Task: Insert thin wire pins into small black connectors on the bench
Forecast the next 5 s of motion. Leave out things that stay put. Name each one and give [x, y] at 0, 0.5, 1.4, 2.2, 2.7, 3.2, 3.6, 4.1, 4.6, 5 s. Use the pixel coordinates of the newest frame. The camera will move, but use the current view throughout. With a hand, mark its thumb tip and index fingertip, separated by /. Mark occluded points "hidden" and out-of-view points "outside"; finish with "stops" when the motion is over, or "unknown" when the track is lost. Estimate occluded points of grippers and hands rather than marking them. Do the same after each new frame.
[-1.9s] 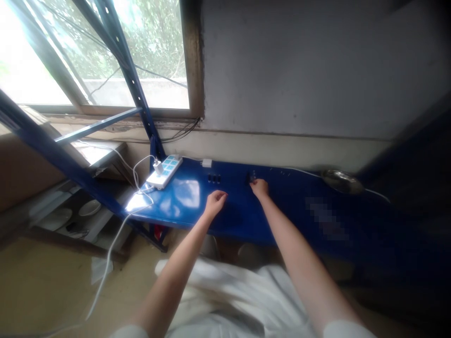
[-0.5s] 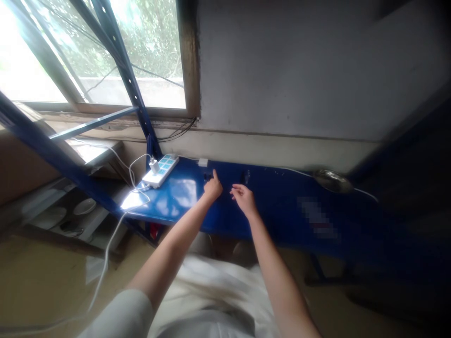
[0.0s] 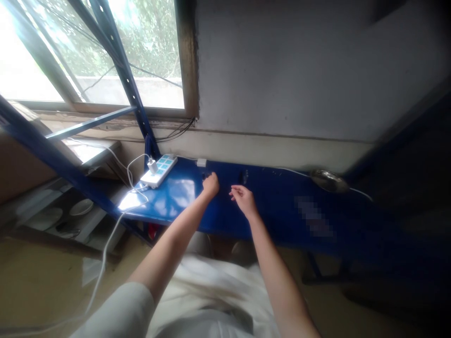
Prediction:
small black connector with metal tip: [212, 176] [222, 180] [221, 178] [222, 175] [227, 168] [219, 172] [221, 173] [244, 184] stops
left hand: [215, 180]/[215, 177] [217, 168]/[219, 179] [214, 169]/[215, 180] [211, 169]/[213, 180] [216, 171]/[216, 178] [219, 169]/[219, 176] [219, 168]/[220, 167] [217, 192]/[220, 190] stops
right hand: [232, 189]/[231, 188] [232, 175]/[229, 181] [226, 174]/[228, 179] [231, 175]/[234, 175] [235, 170]/[236, 170] [221, 176]/[222, 176] [219, 176]/[223, 177] [241, 186]/[242, 186] [240, 185]/[241, 186] [245, 186]/[245, 187]

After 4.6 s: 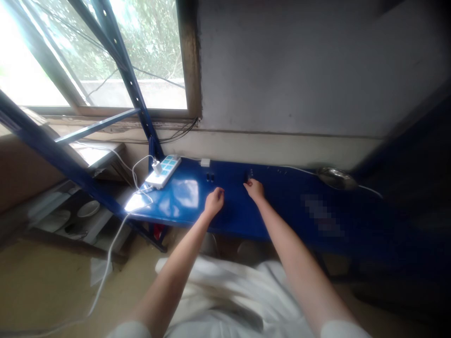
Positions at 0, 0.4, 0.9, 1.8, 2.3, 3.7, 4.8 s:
small black connector with metal tip: [212, 177] [212, 177] [212, 177] [213, 177] [242, 169] [236, 178] [241, 176]
left hand: [222, 194]/[224, 192] [221, 194]/[224, 192] [218, 191]/[220, 187] [212, 181]/[214, 175] [238, 167]/[236, 165] [230, 174]/[229, 180] [221, 172]/[221, 178]
right hand: [245, 185]/[246, 185] [250, 185]/[250, 186] [249, 186]/[249, 185] [236, 190]/[235, 190] unknown

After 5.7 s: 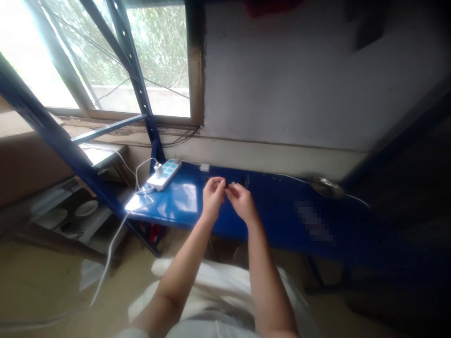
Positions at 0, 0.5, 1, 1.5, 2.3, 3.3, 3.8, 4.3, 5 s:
small black connector with metal tip: [228, 186] [231, 185] [246, 190] stops
small black connector with metal tip: [207, 181] [207, 181] [207, 181] [207, 181] [207, 181] [207, 181] [206, 180] [206, 180] [231, 182]
left hand: [225, 180]/[224, 182] [219, 182]/[218, 182] [212, 187]/[212, 186] [211, 194]/[211, 193] [213, 198]/[213, 196] [206, 178]/[206, 170] [207, 181]/[207, 173] [207, 181]/[206, 183] [227, 181]/[228, 181]
right hand: [225, 189]/[224, 192] [226, 188]/[226, 190] [245, 191]/[245, 193] [242, 193]/[242, 194] [248, 194]/[247, 194] [250, 196]/[248, 196] [236, 187]/[234, 189] [233, 188]/[230, 191] [241, 180]/[236, 183]

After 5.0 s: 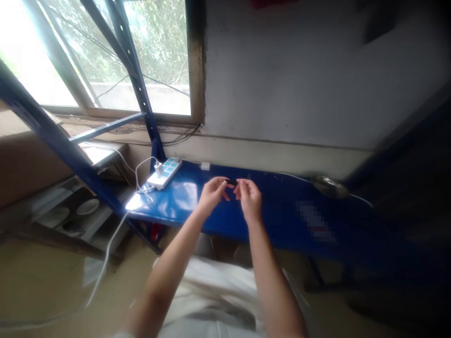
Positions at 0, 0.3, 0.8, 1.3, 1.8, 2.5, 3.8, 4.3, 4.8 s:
small black connector with metal tip: [232, 182] [233, 182] [230, 183] [230, 185] [228, 187] [227, 182] [245, 194] stops
left hand: [228, 181]/[229, 181] [228, 181]/[227, 186] [224, 180]/[223, 191] [225, 180]/[223, 191] [222, 179]/[218, 193] [227, 182]/[225, 187] [214, 199]/[213, 197] stops
right hand: [242, 180]/[237, 182] [243, 181]/[239, 182] [242, 181]/[237, 183] [241, 182]/[236, 184] [234, 187]/[232, 188] [227, 185]/[227, 186] [243, 194]/[244, 196] [242, 194]/[243, 196] [247, 196]/[247, 196]

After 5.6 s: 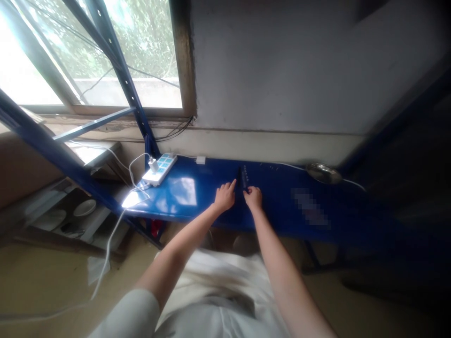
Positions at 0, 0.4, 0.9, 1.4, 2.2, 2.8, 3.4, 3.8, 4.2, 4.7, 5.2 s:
small black connector with metal tip: [245, 189] [245, 188] [243, 186] [243, 186] [235, 182] [232, 179] [226, 175] [210, 172] [204, 172] stops
left hand: [234, 193]/[236, 180] [235, 189]/[240, 179] [234, 184]/[234, 183] [231, 179]/[232, 178] [232, 178]/[232, 176] [228, 175]/[229, 173] [228, 177]/[225, 176] [213, 174]/[211, 177] [206, 176]/[205, 177] [207, 175]/[200, 171] [237, 188]/[241, 177]
right hand: [245, 191]/[247, 188] [245, 190]/[246, 187] [244, 188]/[246, 186] [245, 187]/[246, 186] [237, 185]/[237, 187] [236, 183]/[235, 186] [228, 179]/[228, 182] [229, 179]/[226, 176] [235, 178]/[233, 174] [246, 181]/[246, 177] [246, 187]/[248, 185]

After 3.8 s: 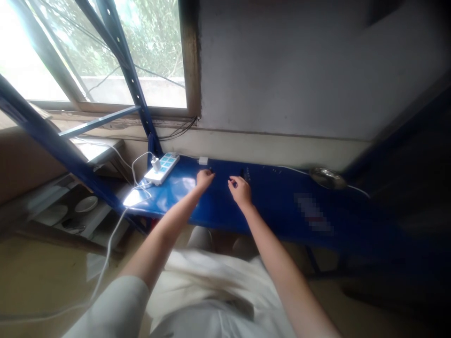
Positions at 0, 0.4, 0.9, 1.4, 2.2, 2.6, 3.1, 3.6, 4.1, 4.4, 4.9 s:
small black connector with metal tip: [246, 185] [246, 185] [246, 185] [246, 185] [245, 185] [237, 183] [232, 182] [231, 182] [231, 181] [225, 171] [212, 173]
left hand: [215, 175]/[213, 178] [208, 177]/[207, 178] [209, 175]/[202, 172] [238, 190]/[243, 179] [232, 181]/[231, 181] [230, 180]/[229, 180] [226, 178]/[227, 176] [229, 182]/[232, 180] [230, 182]/[231, 181] [222, 169]/[224, 171] [210, 171]/[212, 172]
right hand: [231, 181]/[228, 178] [237, 181]/[235, 176] [248, 184]/[249, 180] [248, 190]/[250, 188] [247, 187]/[247, 187] [240, 187]/[239, 189] [234, 186]/[233, 188] [232, 186]/[232, 187] [233, 185]/[232, 187] [234, 184]/[233, 182] [237, 187]/[234, 184]

